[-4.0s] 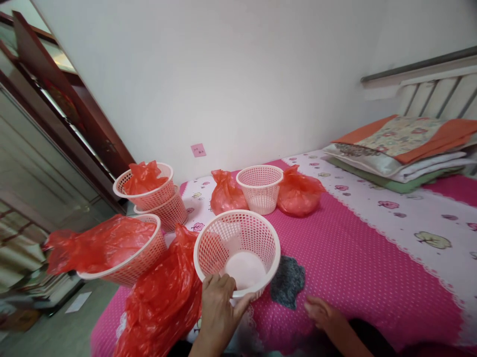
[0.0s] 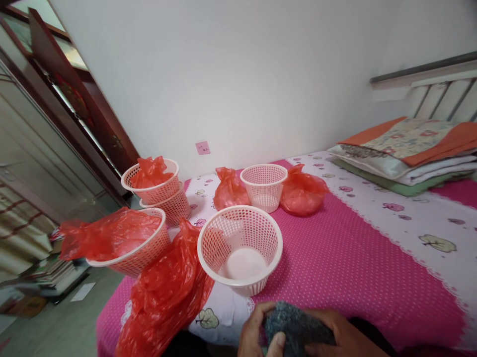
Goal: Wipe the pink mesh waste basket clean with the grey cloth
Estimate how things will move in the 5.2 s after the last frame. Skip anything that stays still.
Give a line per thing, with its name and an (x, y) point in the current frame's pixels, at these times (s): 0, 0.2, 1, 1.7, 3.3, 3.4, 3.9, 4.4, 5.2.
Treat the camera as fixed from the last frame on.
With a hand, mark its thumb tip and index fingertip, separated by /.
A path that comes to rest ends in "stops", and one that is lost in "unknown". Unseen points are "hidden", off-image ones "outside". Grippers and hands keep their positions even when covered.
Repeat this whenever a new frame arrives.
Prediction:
pink mesh waste basket: (241, 251) (241, 251) (239, 250) (256, 264) (255, 256) (255, 256) (257, 258) (259, 258) (254, 263)
grey cloth: (295, 329) (302, 321) (327, 291) (278, 206) (205, 271) (207, 273) (215, 274) (225, 289) (303, 290)
right hand: (309, 341)/(295, 312) (316, 319)/(305, 299) (329, 275)/(326, 267) (282, 211)/(284, 204) (212, 281)/(199, 285) (213, 284)/(201, 289) (216, 291)/(208, 295) (226, 313)/(219, 320) (309, 294)/(312, 311)

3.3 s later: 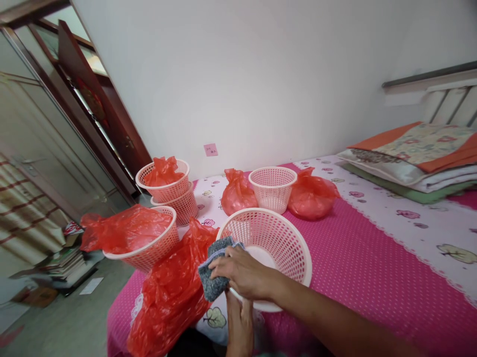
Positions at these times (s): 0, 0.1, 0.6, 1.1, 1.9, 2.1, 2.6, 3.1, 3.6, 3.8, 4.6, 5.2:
pink mesh waste basket: (265, 256) (265, 256) (268, 257) (269, 258) (265, 263) (265, 263) (270, 266) (270, 266) (269, 267) (267, 267) (275, 278) (286, 288)
grey cloth: (217, 268) (219, 270) (227, 271) (237, 286) (316, 291) (311, 270) (302, 232) (292, 227) (299, 233) (297, 233) (303, 241) (276, 276)
right hand: (224, 277)/(211, 281) (225, 281)/(213, 284) (228, 287)/(220, 290) (238, 309)/(231, 315) (322, 296)/(326, 313) unknown

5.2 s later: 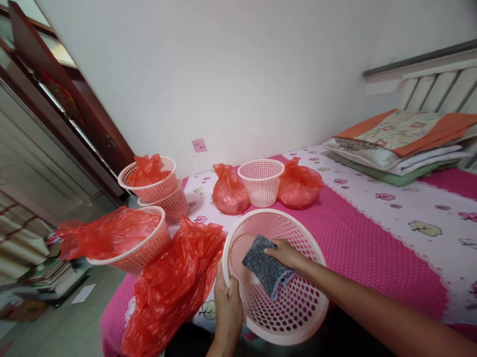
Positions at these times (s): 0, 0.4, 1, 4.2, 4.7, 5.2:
grey cloth: (267, 266) (248, 266) (247, 265) (247, 253) (257, 262) (258, 255)
right hand: (265, 250)/(263, 251) (257, 277)/(249, 267) (248, 285)/(239, 278) (243, 244)/(245, 240) (248, 276)/(248, 277) unknown

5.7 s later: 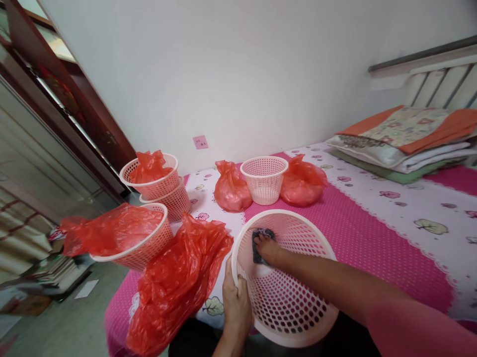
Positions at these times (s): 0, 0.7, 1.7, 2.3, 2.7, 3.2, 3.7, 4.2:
pink mesh waste basket: (283, 277) (283, 273) (271, 262) (261, 241) (255, 230) stops
grey cloth: (262, 245) (252, 271) (313, 231) (310, 233) (334, 249) (289, 299) (276, 301) (269, 307)
left hand: (241, 274)/(235, 250) (241, 271)/(234, 248) (231, 265)/(227, 249) unknown
right hand: (260, 251)/(256, 251) (258, 279)/(258, 277) (309, 238)/(314, 233) (309, 242)/(312, 229) (338, 234)/(332, 229) (301, 295)/(273, 265) (297, 265)/(285, 246) (313, 264)/(300, 255)

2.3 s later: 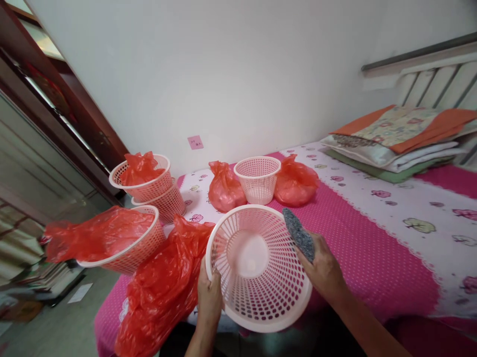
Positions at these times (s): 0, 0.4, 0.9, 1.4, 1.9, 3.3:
pink mesh waste basket: (248, 245) (243, 233) stops
grey cloth: (299, 235) (319, 252) (272, 305) (261, 307) (253, 313) (291, 311)
right hand: (297, 244)/(301, 231) (323, 237)/(318, 232) (281, 302)/(258, 270) (281, 270)/(272, 249) (297, 269)/(286, 259) (286, 269)/(289, 271)

